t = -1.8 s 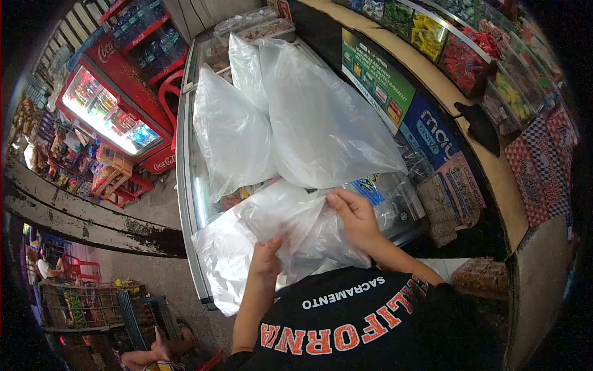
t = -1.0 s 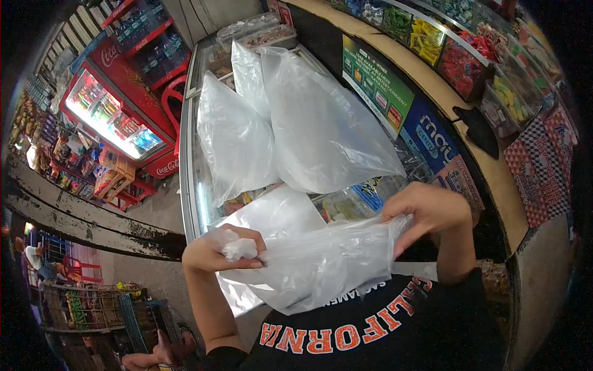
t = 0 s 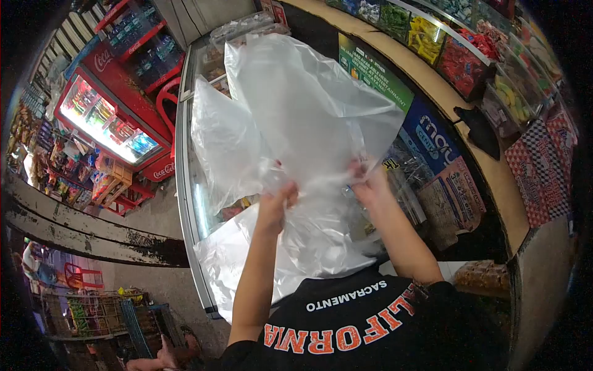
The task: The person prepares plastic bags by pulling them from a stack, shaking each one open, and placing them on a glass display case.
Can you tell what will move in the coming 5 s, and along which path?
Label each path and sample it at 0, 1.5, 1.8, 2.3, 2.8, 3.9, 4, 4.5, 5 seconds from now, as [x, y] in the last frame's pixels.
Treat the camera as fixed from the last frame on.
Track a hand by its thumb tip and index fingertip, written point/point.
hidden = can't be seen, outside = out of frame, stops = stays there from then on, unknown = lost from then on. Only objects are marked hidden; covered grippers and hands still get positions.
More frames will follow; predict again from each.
bunch of unopened clear plastic bags: [310, 232] [297, 256] [313, 252] [294, 258] [295, 252] [304, 259] [302, 257] [248, 265] [314, 233]
clear plastic bag: [313, 107] [303, 139] hidden hidden hidden hidden hidden hidden hidden
clear plastic bag: hidden hidden hidden hidden hidden hidden [332, 245] [359, 231] [304, 124]
left hand: [287, 183]/[288, 178] [296, 272]/[286, 236] [329, 259]/[317, 232] [293, 260]/[288, 244] [309, 249]/[299, 238] [313, 246]/[304, 226] [295, 243]/[291, 231] [219, 281]/[238, 261] [290, 175]/[286, 162]
right hand: [360, 154]/[354, 146] [411, 192]/[406, 188] [335, 241]/[334, 237] [337, 236]/[336, 231] [325, 235]/[322, 233] [322, 237]/[313, 237] [332, 225]/[320, 229] [440, 124]/[424, 140] [335, 156]/[332, 153]

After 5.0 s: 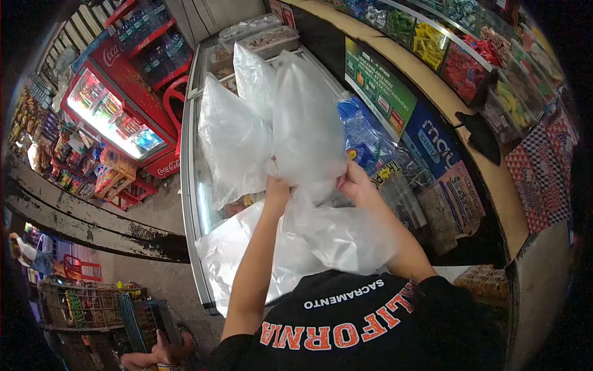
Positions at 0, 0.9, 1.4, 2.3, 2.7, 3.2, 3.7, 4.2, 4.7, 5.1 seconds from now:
bunch of unopened clear plastic bags: [315, 232] [306, 240] [325, 236] [357, 249] [252, 203] [309, 223] [289, 196] [279, 205] [277, 237] [289, 240]
nested bundle of opened plastic bags: [309, 130] [310, 142] [305, 143] [311, 192] [309, 179] [312, 160] [307, 146] [312, 150] stops
clear plastic bag: [309, 125] [311, 144] [307, 146] hidden hidden hidden hidden hidden hidden hidden
left hand: [293, 174]/[290, 162] [288, 182]/[288, 175] [294, 180]/[291, 172] [281, 183]/[282, 179] [279, 191]/[237, 141] [306, 219]/[292, 195] [337, 194]/[294, 155] [321, 208]/[299, 188] [276, 224]/[289, 208] [291, 229]/[294, 208]
right hand: [338, 157]/[335, 154] [342, 151]/[344, 142] [335, 142]/[327, 144] [336, 160]/[334, 152] [350, 151]/[341, 114] [325, 206]/[332, 156] [303, 197]/[343, 144] [324, 205]/[340, 167] [350, 237]/[344, 183] [310, 246]/[307, 225]

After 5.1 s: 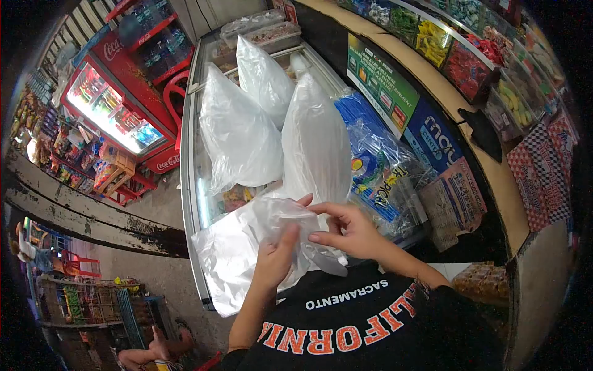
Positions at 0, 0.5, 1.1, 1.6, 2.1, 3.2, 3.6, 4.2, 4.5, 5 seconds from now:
bunch of unopened clear plastic bags: [292, 232] [306, 225] [304, 216] [287, 234] [284, 261] [332, 250] [321, 251] [307, 262] [281, 286] [275, 273]
clear plastic bag: hidden hidden [335, 200] [338, 218] [360, 238] [339, 175] [351, 181] [345, 184] stops
left hand: [294, 220]/[298, 199] [296, 221]/[294, 207] [304, 209]/[306, 199] [264, 217]/[272, 214] [280, 271]/[287, 261] [304, 209]/[301, 193] [284, 177]/[287, 169] [249, 218]/[251, 207] [243, 264]/[241, 234] [259, 249]/[244, 232]
right hand: [313, 239]/[310, 217] [336, 217]/[331, 200] [349, 194]/[345, 166] [373, 173]/[361, 166] [408, 161]/[396, 178] [370, 174]/[358, 170] [359, 171]/[351, 164] [388, 157]/[384, 145] [408, 263]/[397, 203] [312, 304]/[301, 275]

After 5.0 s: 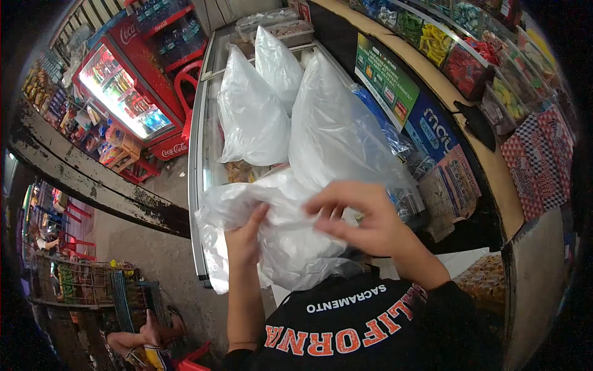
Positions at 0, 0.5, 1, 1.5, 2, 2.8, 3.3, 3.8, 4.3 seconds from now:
bunch of unopened clear plastic bags: [278, 232] [291, 227] [296, 234] [307, 222] [262, 185] [321, 217] [315, 219] [315, 227] [321, 233]
clear plastic bag: hidden hidden [330, 204] [332, 209] [331, 125] [322, 112] [327, 111] stops
left hand: [265, 206]/[252, 191] [286, 218]/[281, 200] [232, 204]/[261, 194] [280, 208]/[293, 198] [206, 148]/[229, 127] [309, 173]/[308, 167] [289, 197]/[297, 195] [307, 208]/[309, 203] [320, 218]/[313, 202]
right hand: [315, 245]/[306, 219] [323, 197]/[319, 195] [361, 178]/[358, 179] [370, 176]/[358, 189] [432, 67]/[413, 55] [349, 150]/[352, 141] [357, 180]/[355, 171] [330, 212]/[330, 207] [334, 213]/[333, 215]

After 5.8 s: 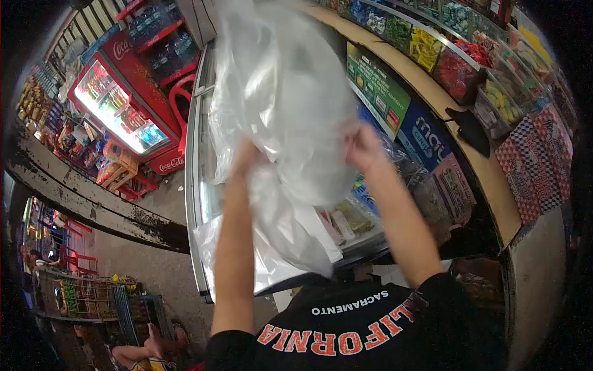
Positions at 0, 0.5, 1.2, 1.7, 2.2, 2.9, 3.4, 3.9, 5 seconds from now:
bunch of unopened clear plastic bags: [283, 223] [312, 246] [335, 246] [283, 235] [280, 273] [285, 265] [290, 278] [271, 261] [318, 244]
nested bundle of opened plastic bags: [315, 134] [320, 141] [325, 149] [309, 140] [309, 140] [309, 140] [309, 140] [309, 140] [319, 152]
clear plastic bag: [292, 83] [316, 137] [325, 144] [310, 142] [310, 142] [310, 142] [310, 142] [310, 142] hidden
clear plastic bag: hidden hidden hidden hidden hidden hidden [303, 274] [339, 222] [317, 148]
left hand: [271, 192]/[274, 175] [302, 203]/[298, 184] [294, 182]/[293, 174] [269, 217]/[258, 200] [282, 264]/[254, 211] [265, 248]/[259, 238] [225, 287]/[238, 284] [221, 269]/[229, 248] [298, 192]/[288, 172]
right hand: [351, 121]/[339, 116] [346, 151]/[339, 146] [343, 156]/[337, 157] [409, 152]/[398, 144] [288, 263]/[273, 225] [294, 250]/[305, 247] [339, 249]/[335, 258] [442, 155]/[423, 167] [346, 165]/[344, 155]

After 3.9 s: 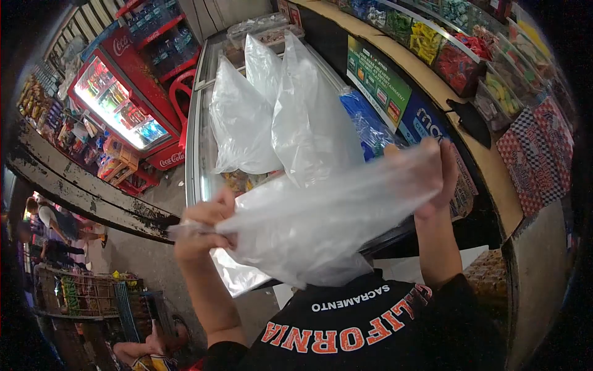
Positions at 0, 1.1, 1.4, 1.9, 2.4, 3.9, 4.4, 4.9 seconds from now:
bunch of unopened clear plastic bags: [273, 246] [319, 234] [311, 224] [312, 217] [315, 228] [293, 228] [308, 234] [301, 220]
nested bundle of opened plastic bags: [313, 121] [321, 142] [322, 134] [318, 135] [308, 142] [317, 128] stops
clear plastic bag: [343, 204] [318, 138] [321, 135] [318, 136] [308, 142] hidden hidden hidden
left hand: [222, 253]/[230, 233] [300, 182]/[290, 162] [291, 174]/[287, 159] [292, 152]/[298, 149] [292, 134]/[296, 135] [288, 199]/[288, 197] [281, 211]/[288, 204] [271, 203]/[279, 198]
right hand: [443, 140]/[425, 150] [348, 155]/[345, 145] [344, 148]/[343, 141] [332, 145]/[328, 145] [330, 146]/[326, 146] [338, 196]/[354, 149] [326, 211]/[323, 207] [349, 182]/[339, 193]

